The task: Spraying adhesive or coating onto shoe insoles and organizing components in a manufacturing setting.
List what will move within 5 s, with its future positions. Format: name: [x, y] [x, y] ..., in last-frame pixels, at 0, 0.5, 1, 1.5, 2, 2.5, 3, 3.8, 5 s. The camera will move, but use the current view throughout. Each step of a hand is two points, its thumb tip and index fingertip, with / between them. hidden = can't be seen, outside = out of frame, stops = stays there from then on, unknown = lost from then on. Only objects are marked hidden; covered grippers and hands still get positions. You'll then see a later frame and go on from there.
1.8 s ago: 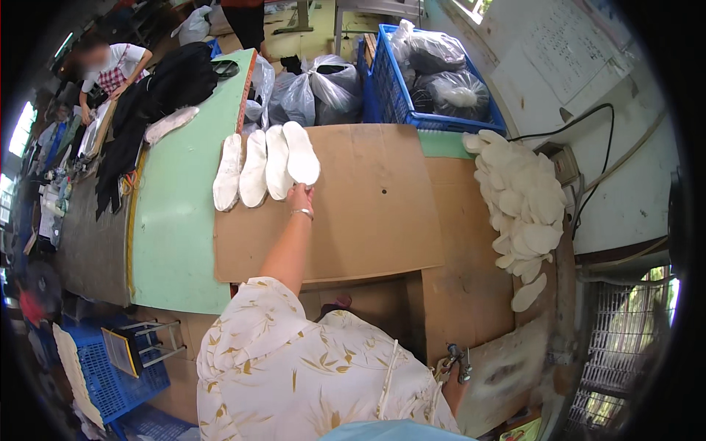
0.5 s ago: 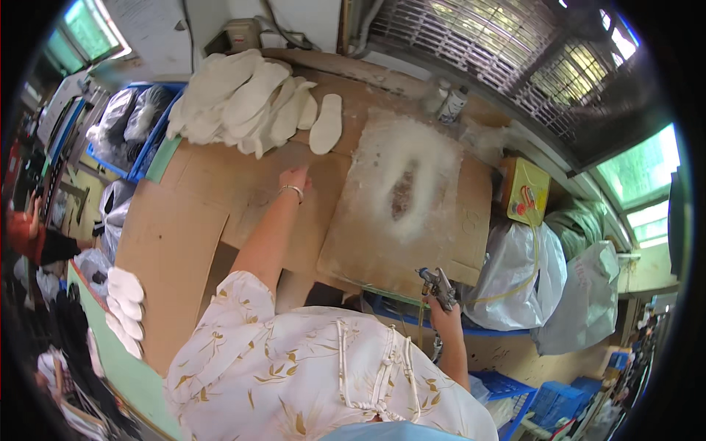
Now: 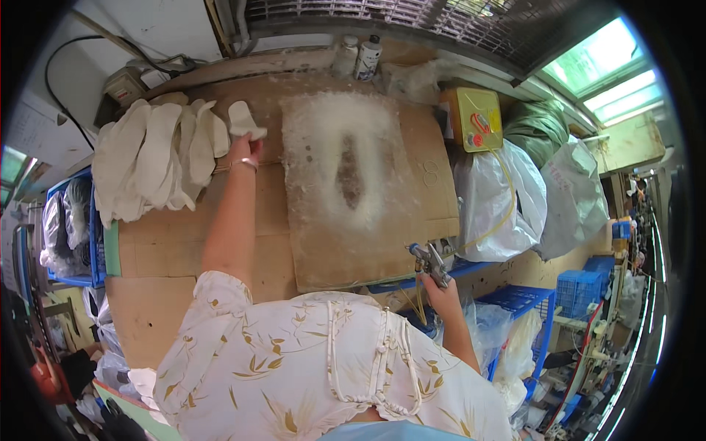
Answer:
metal spray gun: [432, 262] [446, 254] [436, 239] [423, 236] [436, 257] [439, 273] [451, 270] [359, 259] [343, 175]
white shoe insole: [245, 121] [358, 121] [383, 191] [383, 191] [327, 200] [315, 136] [310, 181] [313, 188] [313, 188]
left hand: [248, 132]/[249, 132] [347, 154]/[344, 150] [341, 218]/[328, 215] [268, 248]/[267, 250] [311, 223]/[309, 226] [306, 132]/[305, 131] [310, 211]/[307, 214] [313, 232]/[315, 235] [314, 232]/[317, 235]
right hand: [426, 276]/[422, 276] [439, 266]/[434, 268] [437, 241]/[428, 241] [423, 242]/[414, 239] [435, 266]/[425, 264] [436, 284]/[428, 279] [448, 285]/[440, 279] [358, 275]/[367, 272] [338, 191]/[347, 195]

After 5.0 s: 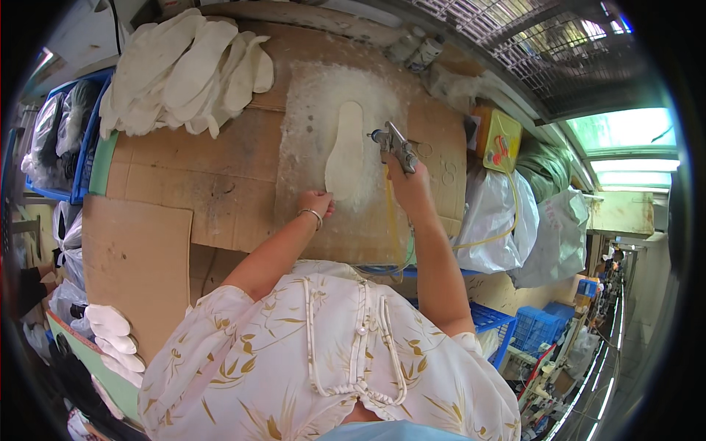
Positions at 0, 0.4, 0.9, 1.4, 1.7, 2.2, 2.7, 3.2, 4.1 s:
metal spray gun: [396, 146] [400, 131] [402, 164] [396, 200] [384, 218] [390, 199] [405, 171] [406, 221] [269, 261]
white shoe insole: [346, 151] [346, 151] [346, 151] [346, 151] [346, 151] [346, 151] [350, 151] [262, 181] [69, 334]
left hand: [330, 196]/[331, 199] [331, 196]/[332, 199] [331, 195]/[331, 199] [329, 194]/[329, 197] [329, 195]/[329, 197] [329, 196]/[330, 197] [332, 194]/[333, 197] [247, 187]/[249, 186] [84, 317]/[84, 317]
right hand: [389, 159]/[392, 166] [392, 143]/[395, 152] [396, 176]/[398, 189] [391, 213]/[396, 219] [379, 231]/[384, 234] [384, 212]/[387, 217] [397, 185]/[398, 188] [406, 230]/[400, 227] [271, 273]/[279, 272]

